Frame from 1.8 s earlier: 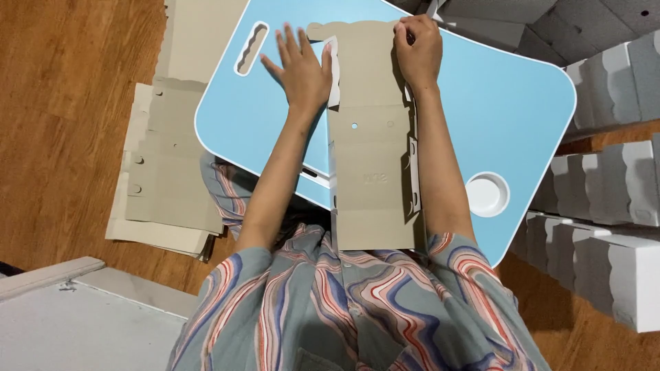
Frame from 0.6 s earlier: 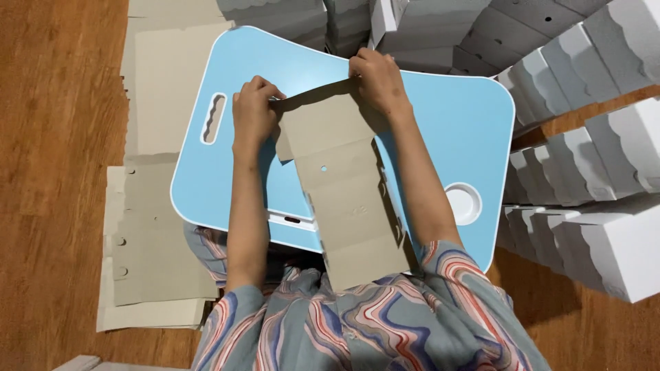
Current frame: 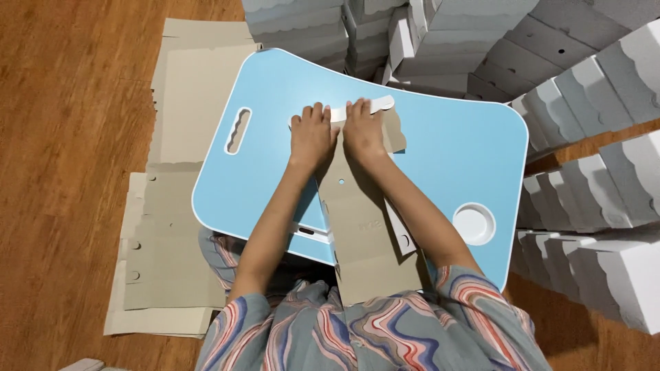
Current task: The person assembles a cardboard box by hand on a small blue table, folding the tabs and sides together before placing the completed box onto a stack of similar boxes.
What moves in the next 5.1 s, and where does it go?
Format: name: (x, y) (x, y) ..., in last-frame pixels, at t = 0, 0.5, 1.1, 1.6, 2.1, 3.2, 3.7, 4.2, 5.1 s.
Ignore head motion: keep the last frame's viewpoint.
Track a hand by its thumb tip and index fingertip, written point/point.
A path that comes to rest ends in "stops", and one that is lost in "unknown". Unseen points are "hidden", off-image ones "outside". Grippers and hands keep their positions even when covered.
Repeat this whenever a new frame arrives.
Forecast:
die-cut cardboard box blank: (363, 191) (365, 182) (358, 178) (357, 177) (343, 150) (350, 147) (350, 148) (346, 154) (354, 151)
left hand: (338, 130)/(328, 111) (345, 137)/(330, 117) (327, 257)/(337, 234) (356, 296)/(353, 229) (317, 236)/(314, 218) (353, 208)/(344, 176) (339, 180)/(315, 148) (336, 224)/(324, 186) (260, 161)/(288, 154)
right hand: (352, 132)/(350, 105) (338, 135)/(346, 98) (348, 295)/(320, 231) (397, 286)/(353, 224) (389, 229)/(377, 213) (357, 214)/(351, 177) (363, 188)/(381, 150) (359, 235)/(356, 179) (395, 145)/(389, 134)

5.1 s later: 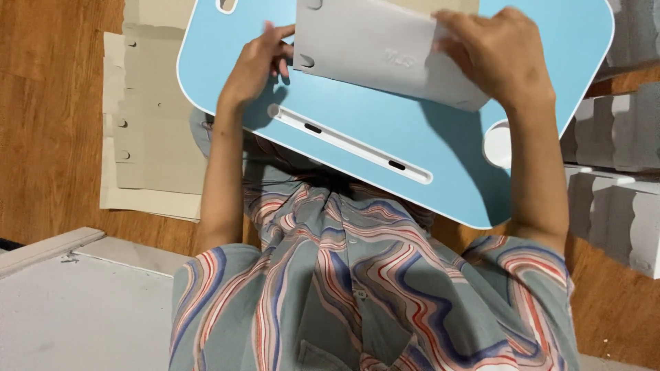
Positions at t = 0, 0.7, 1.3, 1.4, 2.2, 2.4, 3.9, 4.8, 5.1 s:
die-cut cardboard box blank: (390, 36) (391, 30) (398, 42) (397, 39) (398, 66) (399, 65) (406, 57) (398, 80) (410, 78)
left hand: (268, 27)/(303, 28) (374, 59)/(378, 13) outside (271, 5)/outside (356, 16)/outside (351, 19)/(363, 21) outside (379, 38)/outside (376, 50)/outside
right hand: (446, 35)/(444, 15) (372, 76)/(383, 25) (412, 72)/(415, 23) (411, 67)/(405, 64) (368, 153)/(363, 134) (369, 153)/(363, 132) (405, 66)/(406, 38) (467, 37)/(469, 0) (498, 38)/outside

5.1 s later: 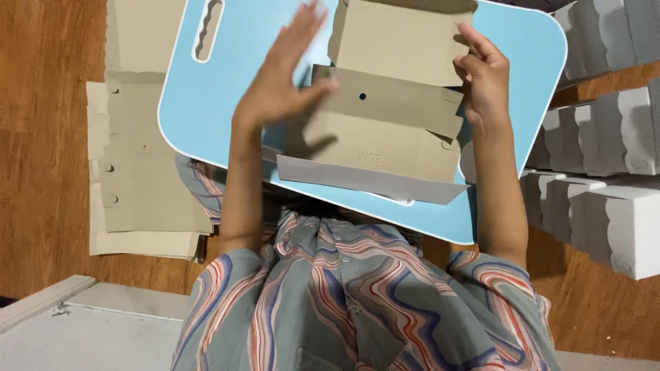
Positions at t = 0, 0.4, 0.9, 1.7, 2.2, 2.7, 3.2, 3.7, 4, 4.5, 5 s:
die-cut cardboard box blank: (382, 103) (395, 77) (384, 54) (380, 58) (390, 60) (399, 67) (396, 75) (398, 79) (399, 80) (391, 76) (391, 76)
left hand: (342, 86)/(334, 17) (426, 187)/(437, 170) (342, 165)/(339, 160) (322, 141)/(331, 91) (348, 139)/(368, 103) (367, 129)/(383, 118) (365, 131)/(380, 120) (358, 130)/(377, 120) (361, 130)/(373, 123) (363, 160)/(374, 127) (370, 151)/(376, 128)
right hand: (458, 62)/(461, 27) (483, 45)/(467, 46) (460, 71)/(458, 81) (366, 166)/(353, 148) (362, 148)/(359, 153) (377, 137)/(382, 147) (376, 133)/(383, 148) (372, 140)/(382, 155) (373, 142)/(383, 157) (377, 130)/(378, 133) (378, 125)/(376, 122)

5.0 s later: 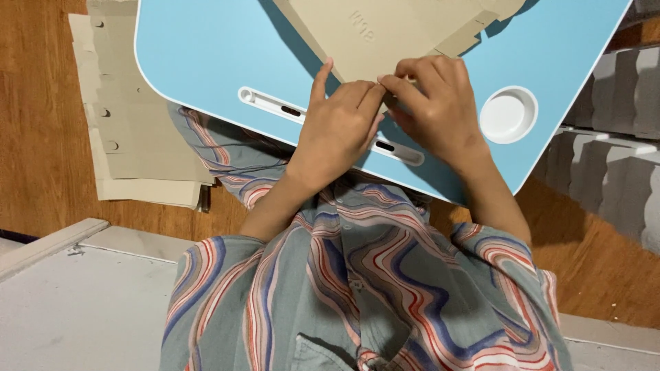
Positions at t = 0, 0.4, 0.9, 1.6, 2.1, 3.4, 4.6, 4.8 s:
die-cut cardboard box blank: (407, 19) (408, 16) (415, 10) (414, 22) (411, 10) (409, 23) (297, 21) (294, 20)
left hand: (377, 113)/(384, 86) (365, 104)/(374, 97) (360, 99)/(365, 97) (346, 99)/(366, 102) (422, 71)/(414, 59) (390, 87)/(410, 76) (339, 83)/(346, 78) (333, 82)/(342, 80)
right hand: (388, 82)/(385, 79) (383, 93)/(390, 89) (440, 81)/(438, 57) (442, 58)/(436, 72) (432, 63)/(438, 73) (410, 80)/(421, 76) (419, 67)/(412, 65) (421, 52)/(427, 53)

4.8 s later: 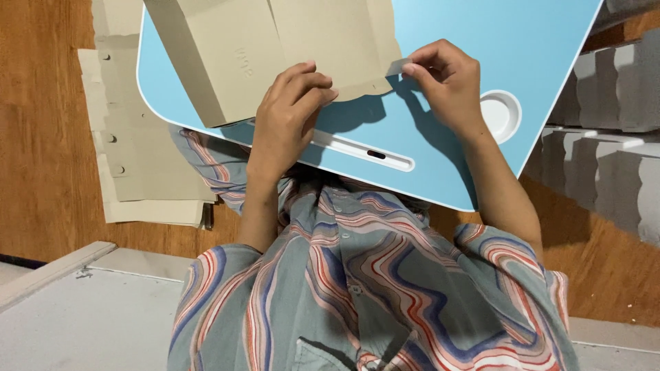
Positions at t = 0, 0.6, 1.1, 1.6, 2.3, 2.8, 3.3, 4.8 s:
die-cut cardboard box blank: (284, 43) (282, 51) (279, 63) (276, 64) (281, 64) (283, 61) (276, 60) (362, 17)
left hand: (323, 97)/(331, 95) (358, 101)/(346, 101) (375, 98)/(372, 99) (370, 96)/(371, 91) (375, 95)/(374, 103) (376, 101)/(394, 92) (360, 109)/(379, 100) (370, 141)/(357, 138)
right hand: (405, 65)/(411, 65) (388, 93)/(388, 90) (377, 112)/(383, 117) (387, 112)/(386, 116) (393, 121)/(394, 128) (388, 113)/(392, 121) (378, 101)/(387, 88) (358, 135)/(358, 125)

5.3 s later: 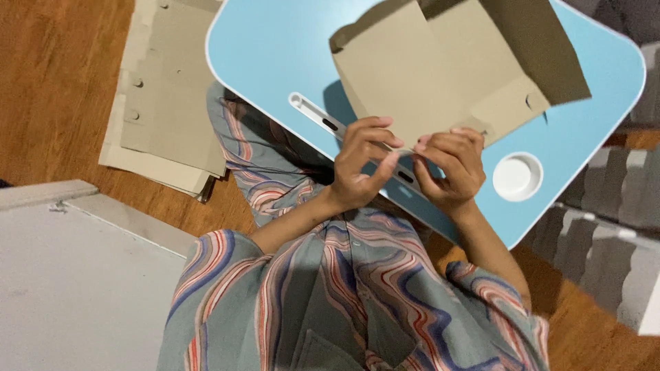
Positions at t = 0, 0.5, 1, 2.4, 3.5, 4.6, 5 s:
die-cut cardboard box blank: (452, 64) (466, 81) (475, 81) (470, 82) (472, 78) (425, 64) (413, 71)
left hand: (397, 155)/(391, 162) (406, 164)/(403, 154) (410, 144)/(403, 135) (397, 151)/(408, 145) (395, 130)/(401, 130) (401, 93)/(398, 100) (402, 111)/(405, 115)
right hand: (411, 150)/(414, 148) (417, 145)/(416, 150) (414, 145)/(410, 157) (409, 147)/(413, 157) (415, 135)/(422, 140) (463, 109)/(470, 98) (430, 111)/(436, 107)

